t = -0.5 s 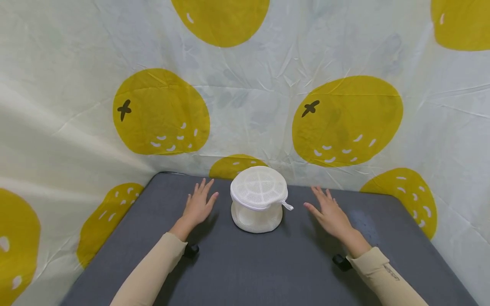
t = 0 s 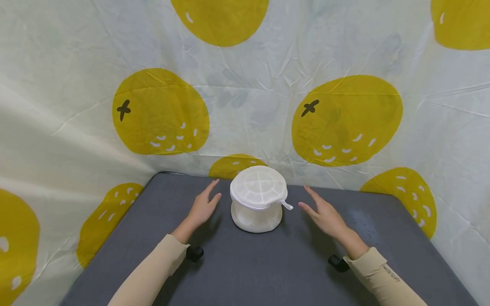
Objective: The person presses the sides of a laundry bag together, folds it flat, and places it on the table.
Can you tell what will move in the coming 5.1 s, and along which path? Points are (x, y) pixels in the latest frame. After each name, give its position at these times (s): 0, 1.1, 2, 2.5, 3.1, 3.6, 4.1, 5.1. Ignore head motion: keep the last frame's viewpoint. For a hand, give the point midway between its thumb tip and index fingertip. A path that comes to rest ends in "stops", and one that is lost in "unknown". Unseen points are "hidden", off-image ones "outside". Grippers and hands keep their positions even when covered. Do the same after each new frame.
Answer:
left hand: (224, 186) (232, 185) (241, 188) (241, 190) (239, 192) (238, 194) (238, 195) (238, 200)
right hand: (308, 196) (295, 192) (292, 191) (290, 194) (287, 196) (286, 198) (285, 199) (283, 204)

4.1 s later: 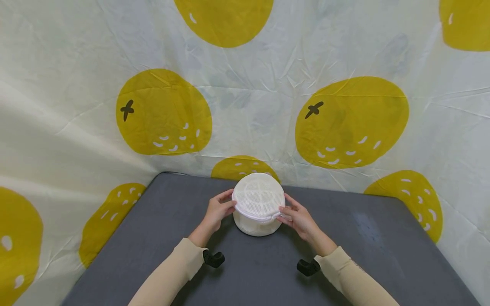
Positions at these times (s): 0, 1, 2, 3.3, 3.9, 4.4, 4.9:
left hand: (240, 197) (240, 202) (241, 206) (242, 208) (242, 209) (241, 207) (251, 200)
right hand: (288, 201) (286, 206) (286, 211) (283, 211) (283, 211) (283, 210) (282, 207)

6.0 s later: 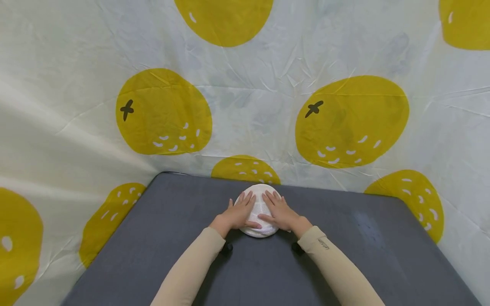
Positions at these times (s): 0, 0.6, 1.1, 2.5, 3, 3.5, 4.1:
right hand: (266, 206) (264, 210) (264, 210) (264, 209) (270, 217) (270, 219) (268, 213)

